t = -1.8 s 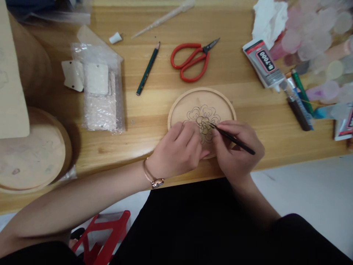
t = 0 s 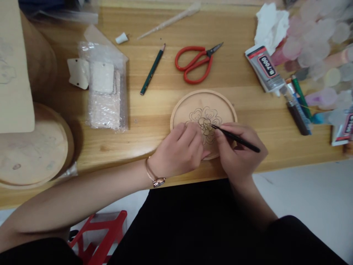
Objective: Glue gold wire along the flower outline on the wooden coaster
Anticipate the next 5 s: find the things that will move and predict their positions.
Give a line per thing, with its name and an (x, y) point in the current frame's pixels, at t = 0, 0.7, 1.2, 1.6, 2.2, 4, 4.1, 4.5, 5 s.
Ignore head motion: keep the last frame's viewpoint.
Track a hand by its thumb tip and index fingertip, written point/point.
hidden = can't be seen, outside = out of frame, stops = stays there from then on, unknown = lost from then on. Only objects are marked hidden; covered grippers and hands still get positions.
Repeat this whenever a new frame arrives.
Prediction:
black tweezers: (236, 138) (238, 139) (236, 138) (237, 137) (220, 187) hidden hidden (318, 202) (219, 186)
left hand: (213, 152)/(200, 130) (213, 151)/(199, 133) (213, 150)/(199, 133) (211, 149)/(199, 133) (201, 140)/(198, 134) (207, 148)/(197, 134) (208, 147)/(197, 135) (208, 148)/(197, 135) (201, 142)/(198, 137)
right hand: (217, 132)/(219, 129) (219, 134)/(221, 130) (217, 132)/(218, 129) (218, 132)/(220, 129) (195, 174)/(195, 181) unknown

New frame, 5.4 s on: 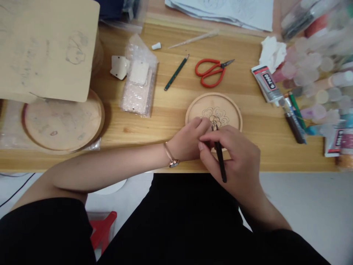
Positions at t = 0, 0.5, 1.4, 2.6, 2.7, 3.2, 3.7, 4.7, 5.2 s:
black tweezers: (220, 153) (298, 167) outside (226, 127) (226, 127) (233, 123) (234, 124) (230, 132) (230, 131)
left hand: (210, 133)/(208, 134) (214, 137)/(206, 132) (217, 139)/(210, 128) (224, 156)/(212, 126) (225, 157)/(211, 126) (221, 149)/(211, 128) (222, 148)/(211, 125) (223, 152)/(212, 125) (224, 153)/(213, 125)
right hand: (203, 145)/(201, 145) (275, 142)/(273, 142) (345, 175)/(349, 161) (219, 121)/(211, 120) (219, 121)/(210, 120) (222, 118)/(215, 116) (221, 120)/(216, 119) (217, 126)/(216, 129) (219, 125)/(217, 130)

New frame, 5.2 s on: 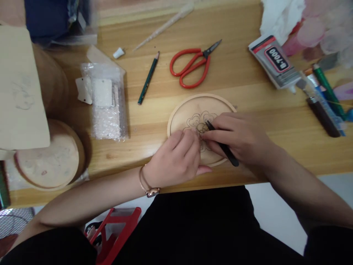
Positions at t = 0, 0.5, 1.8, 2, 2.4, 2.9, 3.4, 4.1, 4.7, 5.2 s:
black tweezers: (222, 144) (295, 101) (221, 113) (221, 119) (216, 123) (217, 129) (216, 130) (210, 120) (209, 117) (207, 119)
left hand: (216, 171)/(200, 137) (214, 172)/(202, 140) (212, 169)/(196, 131) (211, 166)/(197, 130) (211, 166)/(196, 130) (212, 163)/(194, 135) (210, 155)/(194, 130) (208, 153)/(195, 131) (207, 153)/(195, 130) (207, 152)/(195, 134)
right hand: (207, 138)/(207, 142) (262, 88)/(258, 89) (206, 110)/(198, 113) (204, 117)/(196, 119) (205, 119)/(193, 124) (210, 122)/(195, 122) (208, 124)/(195, 124) (196, 117)/(189, 119) (194, 117)/(190, 115) (194, 115)/(190, 115)

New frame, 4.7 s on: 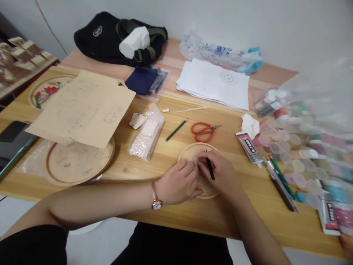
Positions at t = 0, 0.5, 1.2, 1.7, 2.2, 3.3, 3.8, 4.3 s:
black tweezers: (209, 165) (208, 166) (208, 166) (208, 166) (215, 162) (222, 160) stops
right hand: (200, 162)/(197, 159) (200, 161)/(197, 160) (200, 160)/(196, 159) (201, 160)/(195, 158) (206, 156)/(202, 155) (211, 153)/(209, 152) stops

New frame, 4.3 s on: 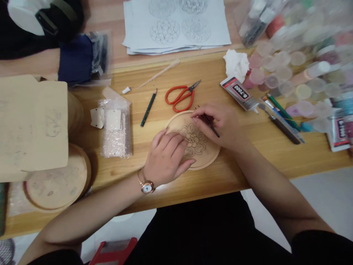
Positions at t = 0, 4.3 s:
black tweezers: (208, 122) (219, 106)
right hand: (194, 119)/(191, 121) (209, 102)/(205, 105)

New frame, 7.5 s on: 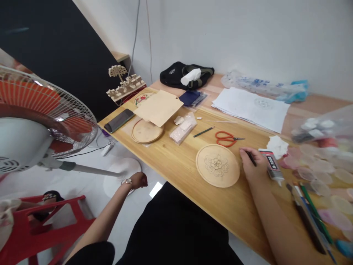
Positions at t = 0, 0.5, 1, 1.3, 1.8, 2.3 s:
left hand: (158, 180)/(157, 178) (203, 159)/(206, 163) (221, 167)/(219, 167) (225, 175)/(219, 174) (224, 176)/(217, 177) (169, 190)/(165, 191)

